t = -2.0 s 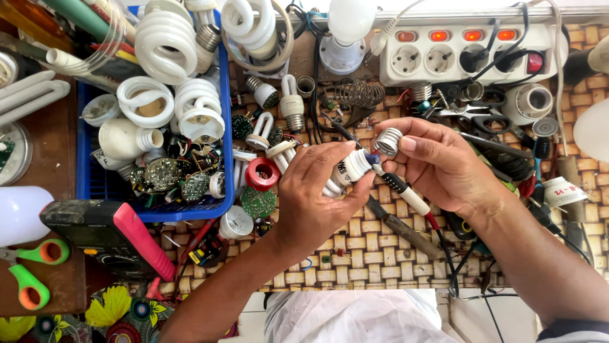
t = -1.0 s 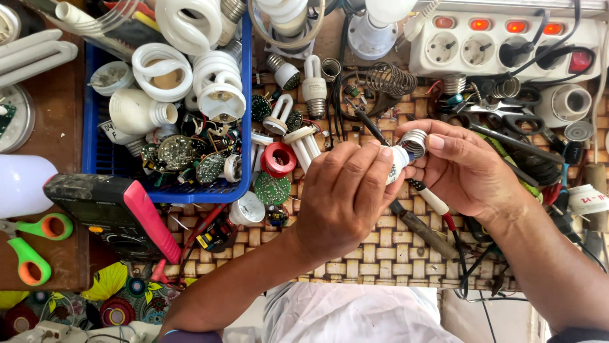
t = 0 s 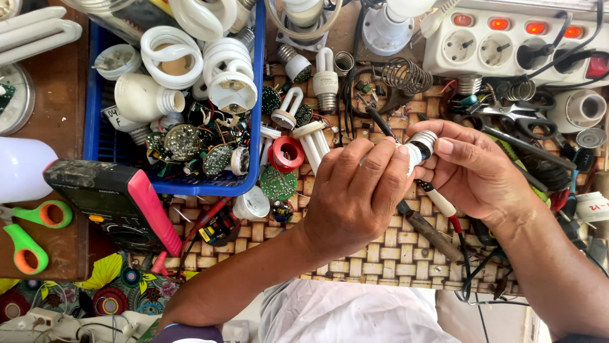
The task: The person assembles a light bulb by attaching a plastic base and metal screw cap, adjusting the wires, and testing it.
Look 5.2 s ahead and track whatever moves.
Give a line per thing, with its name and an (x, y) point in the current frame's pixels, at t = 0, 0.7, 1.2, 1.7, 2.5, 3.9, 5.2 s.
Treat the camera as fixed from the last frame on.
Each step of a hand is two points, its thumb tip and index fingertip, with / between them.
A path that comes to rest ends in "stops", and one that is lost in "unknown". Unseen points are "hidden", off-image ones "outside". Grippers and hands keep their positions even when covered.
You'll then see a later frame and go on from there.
white spiral CFL bulb: (409, 157) (401, 162) (401, 174) (395, 198) (400, 178) (406, 152) (401, 154)
metal screw cap: (423, 144) (418, 147) (434, 164) (430, 192) (436, 180) (414, 139) (413, 128)
ring-headed metal crimping tool: (506, 140) (506, 140) (506, 140) (506, 140) (506, 140) hidden (523, 138)
left hand: (415, 170)/(405, 150) (419, 163)/(407, 138) (434, 195)/(433, 154) (424, 221)/(408, 211) (423, 196)/(431, 181) (442, 170)/(427, 143) (439, 168)/(422, 134)
right hand: (439, 146)/(411, 129) (421, 160)/(416, 134) (431, 185)/(424, 148) (431, 221)/(416, 181) (417, 210)/(431, 165) (503, 142)/(508, 135) (511, 151)/(479, 158)

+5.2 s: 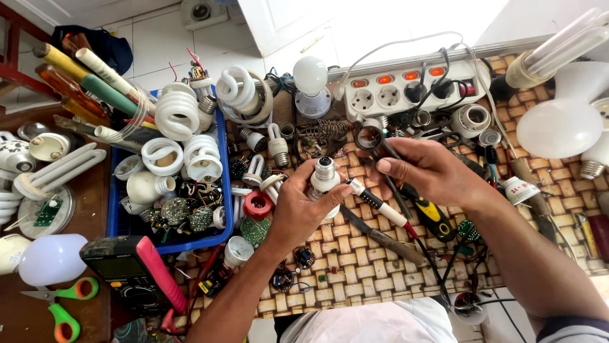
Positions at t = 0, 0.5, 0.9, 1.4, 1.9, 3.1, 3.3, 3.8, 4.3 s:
white spiral CFL bulb: (324, 188) (326, 192) (333, 202) (330, 207) (326, 210) (337, 218) (338, 226) (333, 218) (338, 210)
metal screw cap: (325, 168) (333, 170) (340, 177) (338, 181) (335, 183) (342, 192) (343, 205) (340, 205) (348, 196)
ring-headed metal crimping tool: (385, 157) (369, 154) (358, 170) (353, 178) (351, 185) (353, 192) (353, 201) (351, 204) (360, 193)
left hand: (349, 190)/(336, 170) (349, 198)/(338, 174) (354, 204)/(359, 186) (337, 196)/(355, 193) (343, 215)/(348, 204) (363, 225)/(360, 219) (367, 240)/(365, 231) (356, 233)/(355, 225) (370, 220)/(362, 206)
right hand: (376, 167)/(363, 177) (371, 169)/(361, 151) (376, 174)/(348, 151) (373, 179)/(343, 161) (366, 188)/(340, 169) (367, 196)/(378, 189) (371, 205)/(374, 189) (373, 210)/(374, 194) (374, 186)/(357, 157)

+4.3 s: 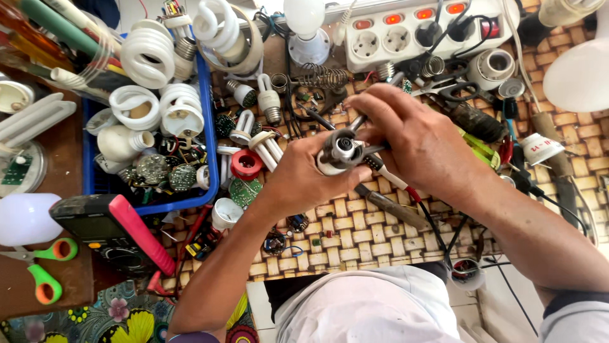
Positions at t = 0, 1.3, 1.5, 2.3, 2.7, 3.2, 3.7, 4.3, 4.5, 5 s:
white spiral CFL bulb: (331, 163) (325, 154) (325, 154) (307, 154) stops
metal screw cap: (344, 147) (329, 132) (328, 134) (314, 142) (311, 136) (312, 138) (313, 138) (316, 139) stops
ring-headed metal crimping tool: (358, 145) (455, 100) stops
black and orange pliers: (373, 113) (373, 113) (399, 114) (326, 108) (255, 126) (247, 128) (252, 126) (286, 129) (285, 129) (281, 128)
left hand: (367, 174)/(359, 158) (347, 148)/(342, 139) (344, 147)/(343, 144) (340, 147)/(320, 143) (334, 144)/(314, 137) (334, 143)/(315, 141) (335, 142)/(316, 142) (341, 146)/(319, 140) (344, 151)/(319, 137) (345, 146)/(317, 130)
right hand: (373, 136)/(355, 100) (399, 130)/(401, 123) (408, 135)/(411, 129) (370, 134)/(378, 134) (359, 139)/(377, 135) (357, 140)/(379, 137) (357, 139)/(380, 137) (366, 144)/(390, 143) (368, 146)/(395, 149) (366, 151)/(393, 154)

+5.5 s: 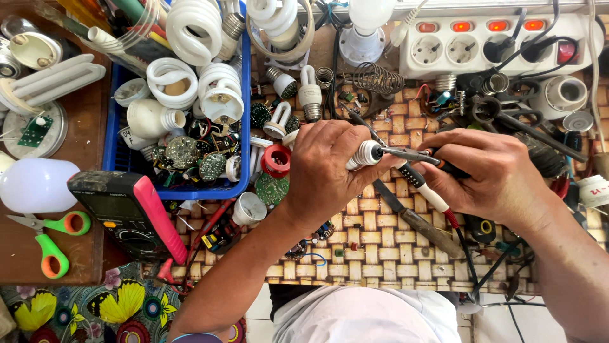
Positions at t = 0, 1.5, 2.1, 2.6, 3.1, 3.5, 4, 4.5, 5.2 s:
white spiral CFL bulb: (354, 160) (360, 161) (364, 162) (358, 157) (358, 156) (362, 162) (370, 168) (333, 142) (317, 127)
metal screw cap: (370, 152) (377, 163) (381, 168) (374, 166) (374, 161) (382, 169) (388, 177) (341, 136) (320, 114)
black and orange pliers: (422, 158) (434, 168) (436, 172) (423, 177) (454, 135) (433, 153) (424, 150) (487, 118) (430, 132)
left hand: (401, 160)/(369, 138) (403, 175)/(379, 140) (405, 180)/(383, 142) (395, 171)/(374, 141) (404, 170)/(376, 142) (402, 175)/(381, 145) (404, 175)/(385, 152) (371, 131)/(349, 122) (355, 117)/(336, 117)
right hand: (416, 169)/(442, 172) (425, 181)/(438, 194) (431, 184)/(446, 206) (424, 180)/(456, 210) (428, 159)/(410, 156) (402, 172)/(399, 167) (401, 180)/(405, 183) (470, 138)/(488, 155) (420, 158)/(446, 146)

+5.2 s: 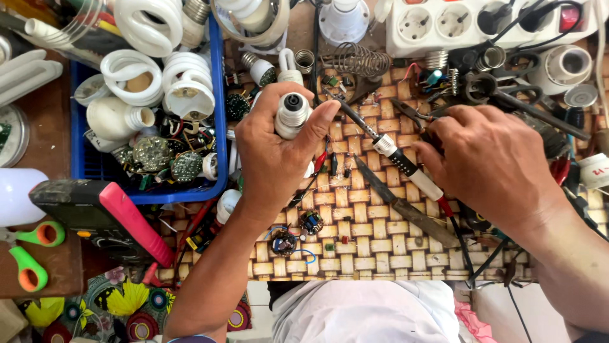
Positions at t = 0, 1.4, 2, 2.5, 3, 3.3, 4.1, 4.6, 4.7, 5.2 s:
white spiral CFL bulb: (290, 121) (359, 143) (372, 127) (375, 133) (373, 136) (372, 138) (372, 147) stops
metal screw cap: (293, 106) (376, 133) (385, 114) (389, 123) (388, 126) (387, 130) (389, 143) (393, 152) stops
black-handled scissors: (509, 82) (509, 82) (502, 85) (488, 91) (476, 96) hidden hidden (482, 96) stops
left hand: (331, 108)/(312, 108) (405, 152)/(371, 141) (421, 129)/(391, 125) (421, 134)/(396, 122) (419, 137)/(392, 125) (416, 142)/(391, 126) (417, 151)/(390, 133) (404, 157)/(389, 132) (401, 152)/(389, 129) (390, 136)/(383, 122)
right hand: (410, 145)/(438, 131) (433, 130)/(448, 117) (465, 78)/(476, 62) (453, 105)/(453, 85) (462, 77)/(477, 76) (433, 114)/(431, 103) (433, 124)/(421, 122) (417, 154)/(413, 149) (416, 155)/(411, 150) (414, 161)/(414, 151)

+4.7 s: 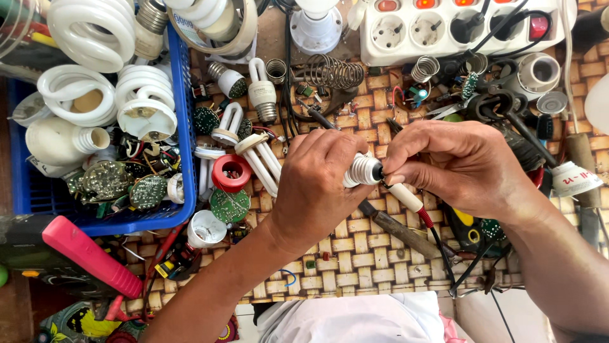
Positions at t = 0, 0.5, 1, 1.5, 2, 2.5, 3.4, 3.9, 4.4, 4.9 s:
white spiral CFL bulb: (350, 173) (351, 171) (356, 174) (351, 174) (351, 170) (353, 171) (351, 157) (353, 165) (353, 169) (359, 170)
metal screw cap: (370, 171) (370, 173) (371, 176) (369, 175) (366, 173) (369, 174) (368, 158) (371, 165) (372, 170) (373, 173)
left hand: (378, 169)/(364, 147) (366, 154)/(357, 141) (371, 146)/(357, 147) (380, 155)/(358, 152) (367, 157)/(358, 145) (359, 169)/(358, 150) (361, 170)/(357, 131) (382, 159)/(365, 136) (371, 159)/(364, 141) (371, 143)/(362, 142)
right hand: (393, 176)/(387, 171) (391, 182)/(391, 171) (389, 179)/(386, 172) (399, 174)/(385, 168) (384, 189)/(388, 171) (383, 195)/(395, 189) (399, 128)/(398, 122) (413, 156)/(398, 152) (398, 180)/(395, 171) (395, 181)/(395, 172)

